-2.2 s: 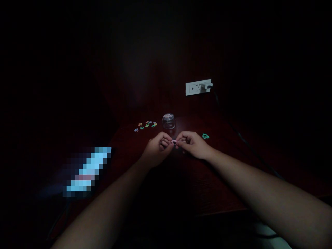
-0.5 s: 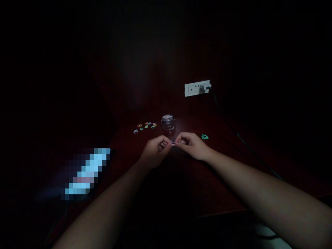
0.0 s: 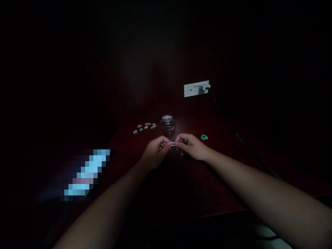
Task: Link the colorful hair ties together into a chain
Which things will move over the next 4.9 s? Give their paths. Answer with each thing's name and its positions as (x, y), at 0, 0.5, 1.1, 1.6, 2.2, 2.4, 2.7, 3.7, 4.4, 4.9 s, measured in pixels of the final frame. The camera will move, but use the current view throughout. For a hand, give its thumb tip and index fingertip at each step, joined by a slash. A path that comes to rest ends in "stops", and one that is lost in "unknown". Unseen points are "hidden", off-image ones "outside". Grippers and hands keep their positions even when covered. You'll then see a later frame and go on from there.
right hand: (174, 145)/(176, 146) (174, 147)/(175, 145) (173, 147)/(175, 147) (175, 144)/(176, 145) (174, 144)/(175, 145) (174, 143)/(176, 144) (174, 145)/(175, 146) (175, 146)/(170, 141) (175, 143)/(173, 143) (176, 144)/(174, 142)

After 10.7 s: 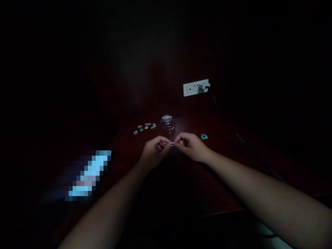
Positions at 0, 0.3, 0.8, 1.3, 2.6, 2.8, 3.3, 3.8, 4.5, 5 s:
pink hair tie: (172, 144) (161, 139) (161, 141) (163, 143) (163, 143) (163, 142) (163, 143) (173, 144) stops
left hand: (172, 146)/(170, 144) (161, 139)/(160, 139) (161, 140)/(160, 140) (161, 139)/(161, 139) (165, 144)/(163, 144) (164, 144)/(163, 144) (164, 143)/(163, 143) (171, 144)/(172, 143) stops
right hand: (175, 145)/(175, 146) (176, 144)/(176, 146) (175, 146)/(176, 147) (174, 154)/(175, 155) (174, 160)/(175, 161) (174, 159)/(176, 160) (174, 159)/(176, 160) (175, 148)/(175, 147) (176, 146)/(179, 153) (174, 146)/(176, 148)

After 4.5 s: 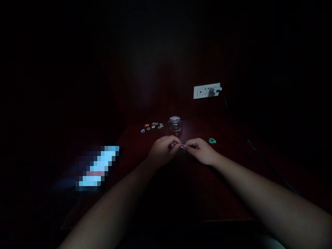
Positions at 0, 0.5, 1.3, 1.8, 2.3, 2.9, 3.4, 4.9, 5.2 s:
pink hair tie: (183, 146) (182, 144) (180, 144) (182, 151) (187, 167) (187, 172) (190, 170) (195, 172) (191, 175)
left hand: (179, 145)/(180, 146) (180, 145)/(180, 143) (177, 145)/(177, 145) (180, 152)/(180, 152) (187, 170)/(186, 172) (185, 171)/(185, 173) (187, 173)/(186, 178) (189, 182)/(187, 181) (193, 182)/(189, 177)
right hand: (184, 148)/(186, 154) (182, 147)/(183, 149) (183, 147)/(187, 150) (182, 151)/(186, 154) (188, 168)/(190, 169) (188, 176)/(190, 176) (194, 172)/(195, 174) (195, 172)/(197, 175) (192, 177)/(193, 178)

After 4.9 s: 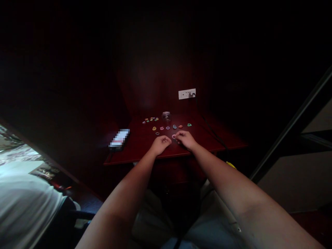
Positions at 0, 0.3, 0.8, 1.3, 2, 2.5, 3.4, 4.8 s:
pink hair tie: (174, 137) (172, 139) (173, 138) (171, 139) (173, 140) (172, 139) (157, 126) (162, 127)
left hand: (171, 143)/(171, 143) (173, 142)/(172, 142) (172, 141)/(171, 143) (171, 140)/(171, 144) (173, 142)/(171, 139) (172, 141)/(172, 142) (157, 126)/(156, 129) (144, 126)/(144, 125)
right hand: (174, 136)/(176, 139) (173, 139)/(174, 141) (175, 137)/(176, 139) (172, 142)/(171, 139) (171, 141)/(174, 142) (172, 140)/(175, 141) (174, 143)/(184, 146) (177, 153)/(185, 156)

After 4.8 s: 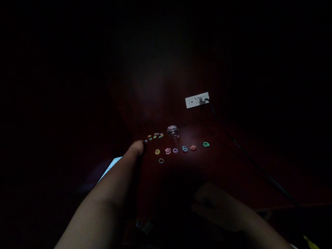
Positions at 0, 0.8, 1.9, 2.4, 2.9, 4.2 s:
light pink hair tie: (145, 141) (143, 141) (160, 141) (171, 144) (177, 143) (174, 150)
left hand: (146, 146)/(147, 144) (145, 143)/(145, 141) (162, 140)/(161, 141) (173, 145)/(171, 145) (160, 141)/(162, 139) (175, 152)/(175, 152)
right hand: (193, 208)/(208, 215) (195, 209)/(209, 217) (189, 197)/(198, 201) (172, 147)/(171, 146) (178, 144)/(179, 145) (177, 152)/(178, 152)

